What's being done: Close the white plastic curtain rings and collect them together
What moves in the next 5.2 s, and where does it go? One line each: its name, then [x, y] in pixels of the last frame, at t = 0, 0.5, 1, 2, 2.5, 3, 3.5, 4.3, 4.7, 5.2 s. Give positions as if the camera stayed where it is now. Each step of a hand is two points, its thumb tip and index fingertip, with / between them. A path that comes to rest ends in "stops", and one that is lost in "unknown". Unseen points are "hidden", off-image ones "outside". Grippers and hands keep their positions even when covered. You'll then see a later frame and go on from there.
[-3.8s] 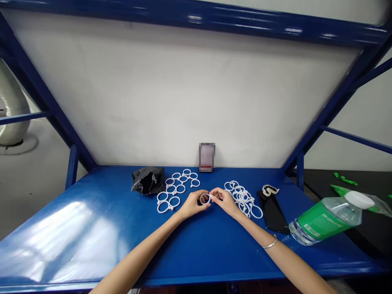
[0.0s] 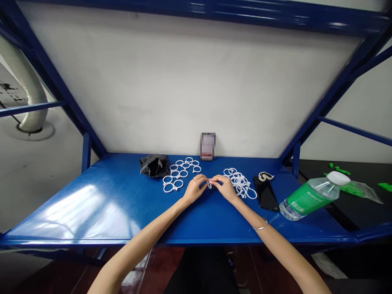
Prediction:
left hand: [208, 183]/[210, 182] [207, 182]/[209, 182] [209, 181]/[210, 182] [210, 181]/[210, 182] [211, 180]/[210, 183] [210, 181]/[211, 181] [214, 184]/[212, 176] [210, 183]/[207, 169] [210, 184]/[210, 172] [211, 184]/[210, 173]

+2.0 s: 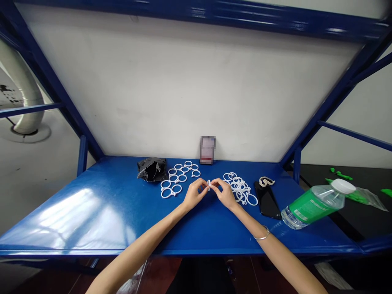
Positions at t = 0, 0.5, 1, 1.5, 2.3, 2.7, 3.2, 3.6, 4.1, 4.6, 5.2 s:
left hand: [210, 186]/[209, 187] [210, 185]/[209, 188] [209, 186]/[210, 187] [213, 190]/[211, 181] [209, 189]/[207, 174] [209, 189]/[209, 177] [211, 189]/[209, 178] [210, 189]/[208, 180] [212, 187]/[208, 184] [211, 183]/[211, 178] [210, 186]/[211, 180]
right hand: [211, 184]/[211, 186] [210, 185]/[209, 185] [210, 185]/[210, 185] [212, 182]/[212, 183] [211, 185]/[210, 186] [213, 185]/[211, 187] [213, 185]/[211, 188] [211, 185]/[210, 185] [209, 181]/[210, 181] [208, 177]/[208, 177] [209, 181]/[208, 180]

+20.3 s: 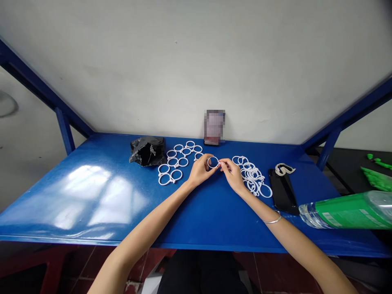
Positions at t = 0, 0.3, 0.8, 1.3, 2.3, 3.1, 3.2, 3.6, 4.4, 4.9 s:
white plastic curtain ring: [213, 163] [213, 164] [213, 163] [217, 161] [215, 162] [214, 161] [209, 160] [204, 158] [194, 155] [192, 157]
left hand: [218, 166]/[214, 158] [219, 167]/[214, 161] [219, 167]/[215, 159] [218, 167]/[220, 163] [216, 160]/[216, 164] [214, 166]/[214, 169] [211, 165]/[210, 168] [211, 164]/[213, 159] [209, 164]/[210, 155] [216, 170]/[217, 168]
right hand: [221, 162]/[217, 163] [220, 163]/[217, 164] [219, 164]/[215, 163] [218, 166]/[215, 166] [221, 163]/[219, 159] [225, 163]/[222, 158] [225, 164]/[222, 158] [222, 167]/[219, 160] stops

